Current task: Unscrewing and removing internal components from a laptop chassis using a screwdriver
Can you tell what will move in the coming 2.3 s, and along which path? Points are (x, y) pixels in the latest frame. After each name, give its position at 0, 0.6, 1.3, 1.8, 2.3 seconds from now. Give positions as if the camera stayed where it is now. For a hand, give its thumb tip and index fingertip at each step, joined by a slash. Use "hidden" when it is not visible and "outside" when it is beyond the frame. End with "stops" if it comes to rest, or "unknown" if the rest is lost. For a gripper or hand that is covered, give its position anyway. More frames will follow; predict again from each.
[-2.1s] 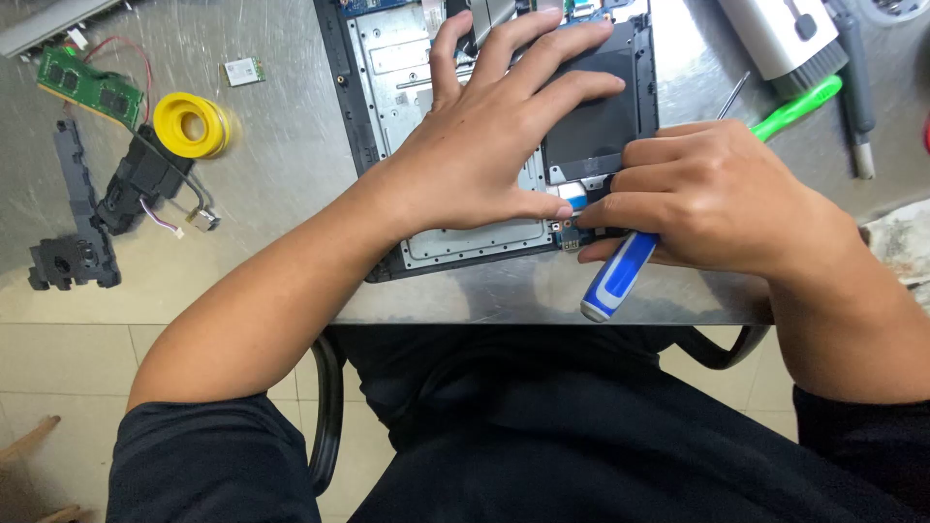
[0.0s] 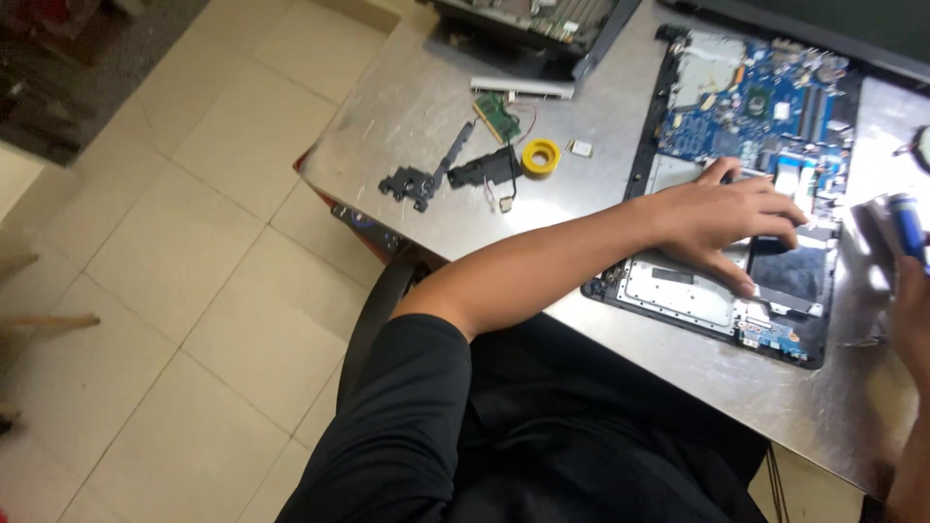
blue-handled screwdriver: (907, 232) (888, 238) (926, 236) stops
left hand: (749, 301)/(788, 251) (763, 272)/(807, 224) (786, 141)/(779, 62) outside (555, 15)/(508, 28)
right hand: (910, 259)/(914, 237) (884, 261)/(920, 258) outside (904, 269)/(905, 269) (924, 264)/(926, 266)

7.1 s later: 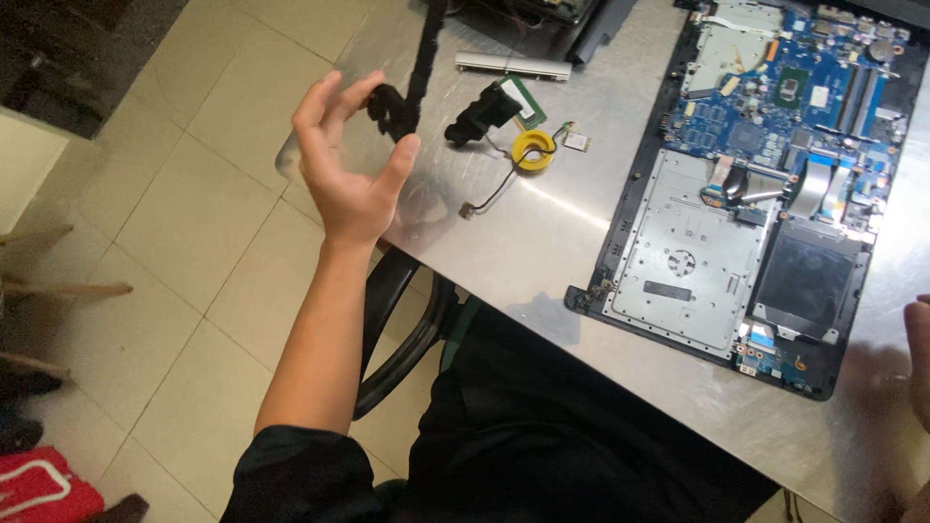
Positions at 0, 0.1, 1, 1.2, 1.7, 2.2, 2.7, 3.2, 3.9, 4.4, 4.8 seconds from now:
black speaker housing with long arm: (403, 102) (402, 113) (777, 360) (783, 381) (781, 413) (786, 379) (815, 379) outside (843, 190) (829, 196) (823, 208)
small black speaker with wire: (482, 115) (477, 126) outside outside outside (888, 432) (873, 415) (839, 128) (733, 93) (724, 108) (720, 107)
gray cleaning pen: hidden hidden outside outside outside outside outside outside outside (899, 292) (889, 305)
left hand: (413, 135)/(339, 81) (416, 146)/(335, 91) (759, 331)/(830, 354) (770, 348)/(840, 385) (790, 433)/(799, 421) (787, 376)/(795, 372) (815, 411)/(830, 372) outside (842, 210)/(810, 185) (819, 213)/(811, 180) (818, 227)/(806, 194)

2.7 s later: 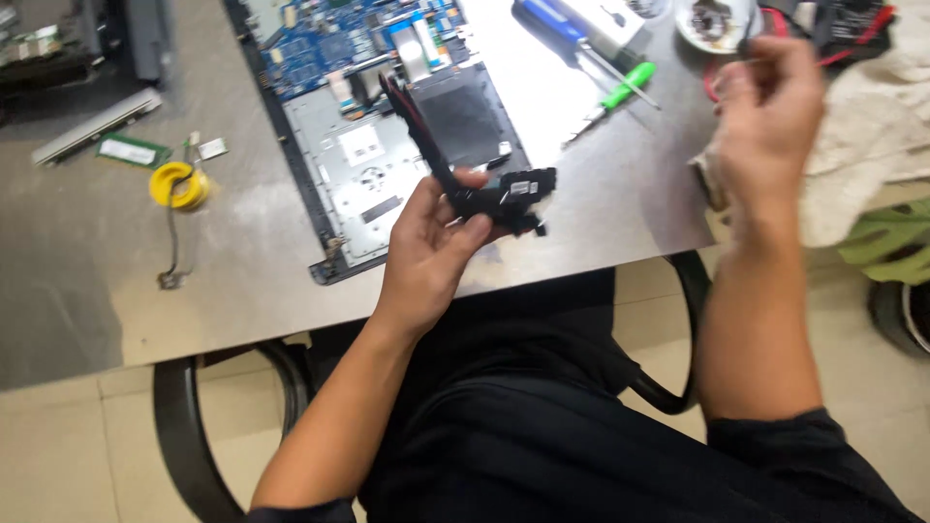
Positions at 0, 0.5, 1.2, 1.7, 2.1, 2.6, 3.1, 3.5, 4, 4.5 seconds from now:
black speaker housing with long arm: (468, 196) outside (357, 40) (371, 50) (375, 63) (381, 60) (375, 48) (363, 45) (350, 37) (344, 27)
small black speaker with wire: (526, 189) outside (235, 17) (249, 34) (242, 36) (242, 41) (223, 41) (219, 36) (215, 35) (224, 34)
gray cleaning pen: (734, 109) outside (474, 84) (445, 90) (448, 104) (448, 94) (442, 77) (458, 92) (441, 89) (461, 40)
left hand: (483, 220)/(476, 182) (380, 2)/outside (370, 56)/(333, 53) (376, 70)/(350, 48) (385, 80)/(354, 61) (388, 81)/(357, 65) (382, 68)/(358, 50) (366, 55)/(347, 48) (361, 49)/(343, 21) (355, 43)/(345, 13)
right hand: (736, 67)/(750, 45) outside (445, 93)/(443, 62) (408, 97)/(406, 50) (415, 89)/(430, 79) (423, 89)/(433, 75) (413, 65)/(425, 59) (413, 76)/(429, 93) (399, 101)/(400, 71) (426, 54)/(438, 35)

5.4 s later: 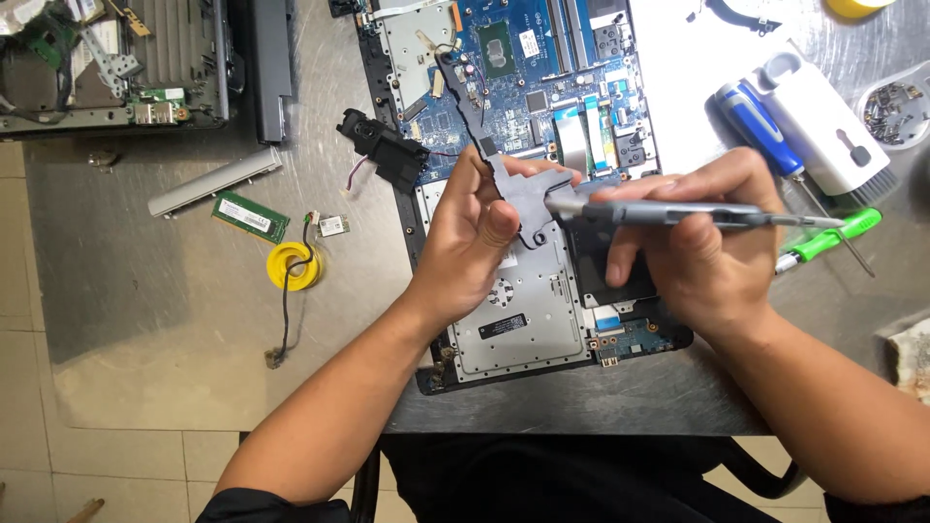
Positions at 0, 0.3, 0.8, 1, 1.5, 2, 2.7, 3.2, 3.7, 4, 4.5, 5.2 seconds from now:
black speaker housing with long arm: (523, 192) (539, 206) (549, 224) (549, 222) (549, 226) (544, 221) (555, 236) (551, 229) (552, 229) (548, 221) (559, 235) (549, 226)
gray cleaning pen: (683, 214) (691, 215) (717, 231) (712, 235) (708, 246) (711, 244) (720, 252) (713, 260) (715, 270) (709, 268) (714, 262) (725, 255)
left hand: (508, 209)/(529, 177) (531, 231)/(547, 188) (545, 255)/(556, 206) (545, 257)/(556, 201) (543, 261)/(553, 205) (539, 252)/(549, 197) (550, 276)/(548, 207) (547, 266)/(552, 202) (553, 267)/(558, 204) (546, 254)/(551, 199) (555, 268)/(566, 213) (548, 258)/(554, 205)
right hand: (689, 226)/(675, 201) (668, 218)/(668, 202) (694, 227)/(688, 213) (676, 230)/(680, 215) (672, 245)/(679, 222) (682, 251)/(688, 220) (680, 245)/(686, 235) (675, 257)/(683, 242) (681, 275)/(681, 241) (670, 280)/(673, 247) (675, 269)/(678, 239) (717, 269)/(709, 233)

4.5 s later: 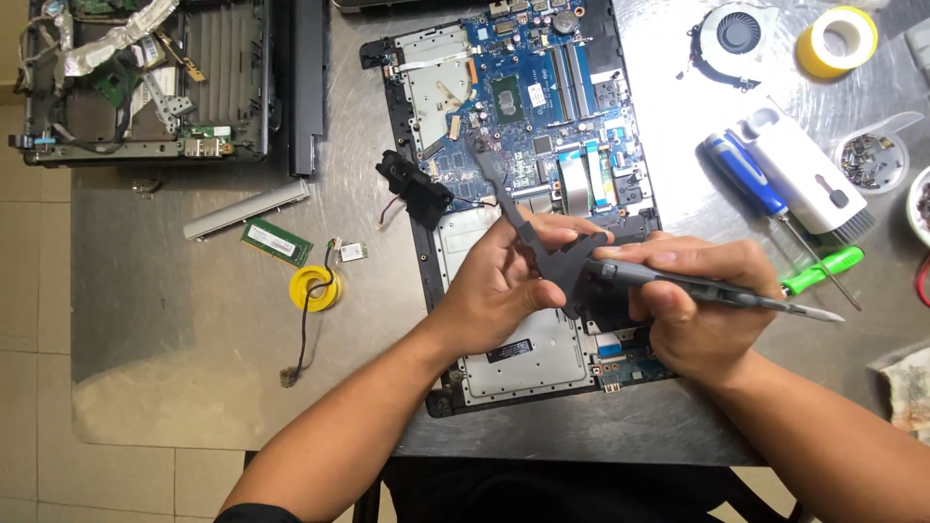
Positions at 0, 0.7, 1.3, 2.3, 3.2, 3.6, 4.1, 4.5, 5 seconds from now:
black speaker housing with long arm: (561, 263) (552, 254) (547, 253) (546, 256) (548, 266) (551, 272) (544, 263) (553, 259) (533, 197)
small black speaker with wire: (416, 189) (409, 189) (402, 187) (398, 184) (392, 193) (392, 193) (394, 197) (393, 195) (390, 178)
gray cleaning pen: (700, 289) (709, 283) (708, 284) (689, 284) (705, 274) (691, 289) (692, 290) (723, 277) (696, 318)
left hand: (558, 292)/(567, 244) (552, 283)/(557, 237) (548, 280)/(553, 234) (545, 282)/(550, 236) (546, 293)/(545, 247) (550, 304)/(551, 252) (546, 291)/(545, 242) (556, 292)/(550, 240) (524, 216)/(523, 167)
right hand: (665, 295)/(668, 269) (701, 294)/(696, 264) (694, 297)/(683, 264) (658, 289)/(664, 266) (693, 272)/(681, 263) (657, 290)/(659, 276) (671, 287)/(670, 274) (714, 283)/(708, 259) (671, 330)/(692, 300)

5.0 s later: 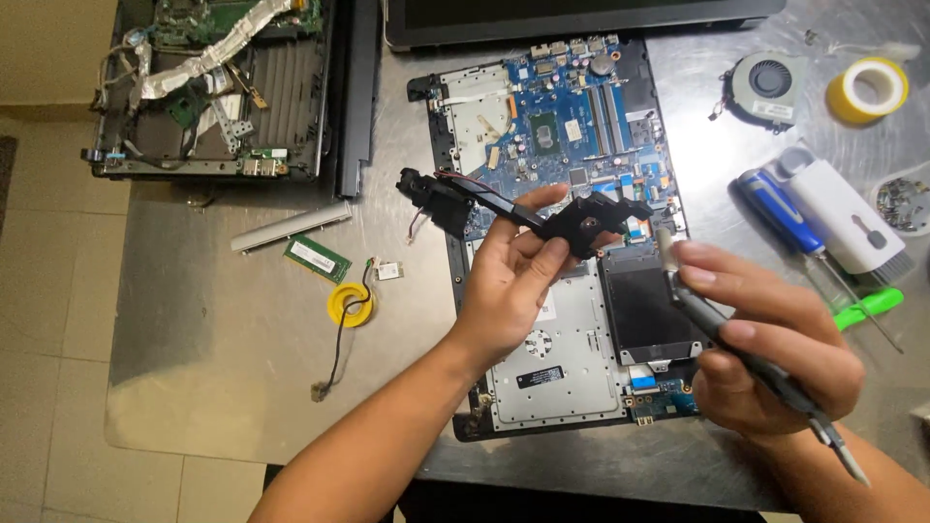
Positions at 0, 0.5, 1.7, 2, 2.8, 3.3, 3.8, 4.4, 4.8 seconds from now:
black speaker housing with long arm: (574, 224) (573, 238) (571, 231) (566, 233) (576, 238) (578, 234) (611, 269) (597, 255) (598, 255)
gray cleaning pen: (748, 349) (680, 346) (700, 262) (662, 263) (664, 270) (665, 270) (663, 314) (662, 297) (673, 302)
left hand: (565, 242)/(564, 195) (571, 261)/(561, 234) (563, 265)/(555, 227) (559, 264)/(551, 228) (569, 268)/(562, 230) (571, 262)/(565, 231) (605, 300)/(588, 264) (595, 288)/(577, 260) (596, 285)/(573, 258)
right hand: (722, 360)/(743, 330) (638, 350)/(658, 333) (713, 257)/(688, 239) (669, 264)/(655, 242) (656, 263)/(643, 248) (654, 266)/(638, 251) (666, 268)/(654, 273) (638, 298)/(647, 278) (620, 311)/(654, 277)

